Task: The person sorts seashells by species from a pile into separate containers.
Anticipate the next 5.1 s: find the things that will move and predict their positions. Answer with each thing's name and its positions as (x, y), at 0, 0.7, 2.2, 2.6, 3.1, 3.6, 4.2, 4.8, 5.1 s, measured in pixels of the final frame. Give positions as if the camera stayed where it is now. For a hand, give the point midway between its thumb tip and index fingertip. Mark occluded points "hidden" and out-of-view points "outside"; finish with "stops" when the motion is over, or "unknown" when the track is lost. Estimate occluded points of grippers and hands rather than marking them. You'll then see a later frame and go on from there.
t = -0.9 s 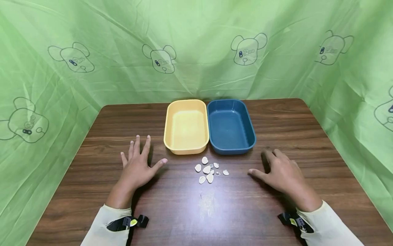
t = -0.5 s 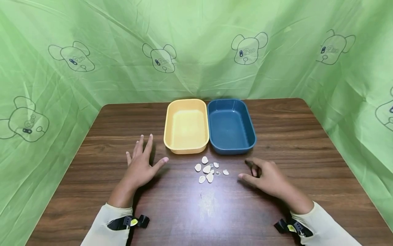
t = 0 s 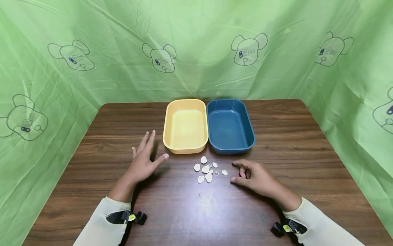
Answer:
small white ridged seashell: (225, 172) (225, 172) (224, 172) (224, 169) (224, 165) (228, 159) (232, 149) (234, 138) (235, 135)
left hand: (159, 143) (163, 136) (166, 136) stops
right hand: (231, 174) (224, 174) (223, 175) (223, 173) (224, 169) (227, 162) (229, 151) (233, 138) (234, 134)

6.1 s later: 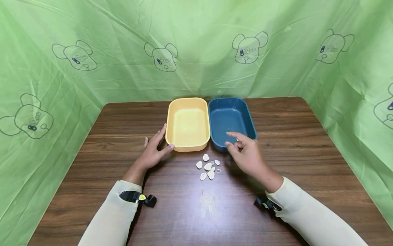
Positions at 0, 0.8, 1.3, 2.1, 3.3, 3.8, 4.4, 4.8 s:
right hand: (225, 139) (219, 158) (219, 168) (218, 173) (217, 174) (217, 174) (218, 175) (219, 177)

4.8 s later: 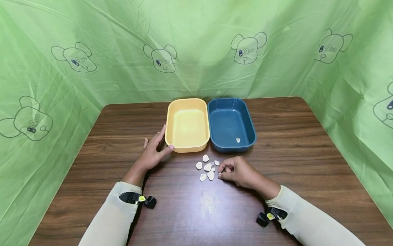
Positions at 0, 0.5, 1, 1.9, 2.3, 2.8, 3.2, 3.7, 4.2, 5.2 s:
tiny grayish seashell: (220, 172) (221, 171) (221, 164) (230, 148) (235, 139) hidden hidden hidden hidden hidden
right hand: (219, 178) (219, 177) (221, 168) (229, 151) (234, 141) (233, 135) (232, 138) (223, 149) (217, 158) (214, 170)

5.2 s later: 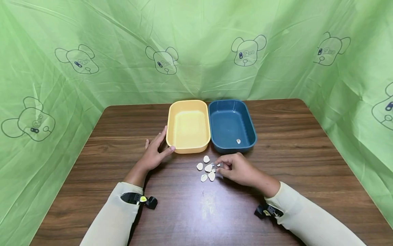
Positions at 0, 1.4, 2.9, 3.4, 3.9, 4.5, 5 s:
small round white seashell: (214, 171) (214, 171) (215, 169) (215, 168) (216, 163) (226, 148) (232, 141)
right hand: (215, 171) (214, 174) (215, 173) (215, 172) (216, 167) (225, 151) (231, 144)

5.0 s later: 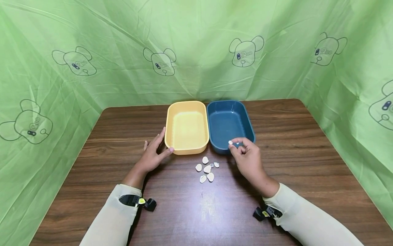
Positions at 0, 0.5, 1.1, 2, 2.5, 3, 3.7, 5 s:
right hand: (229, 145) (233, 137) (226, 144) (217, 157) (212, 166) (213, 168) stops

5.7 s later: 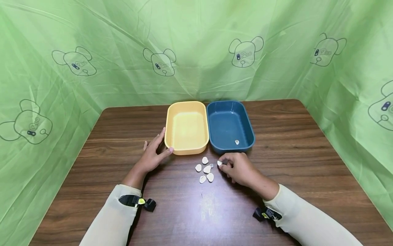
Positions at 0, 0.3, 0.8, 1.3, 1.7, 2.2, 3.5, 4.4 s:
small white teardrop seashell: (219, 163) (220, 162) (221, 157) (226, 146) (230, 143) (232, 141) hidden (221, 147)
right hand: (219, 168) (220, 167) (221, 161) (225, 149) (229, 146) (231, 141) (217, 154) (212, 164)

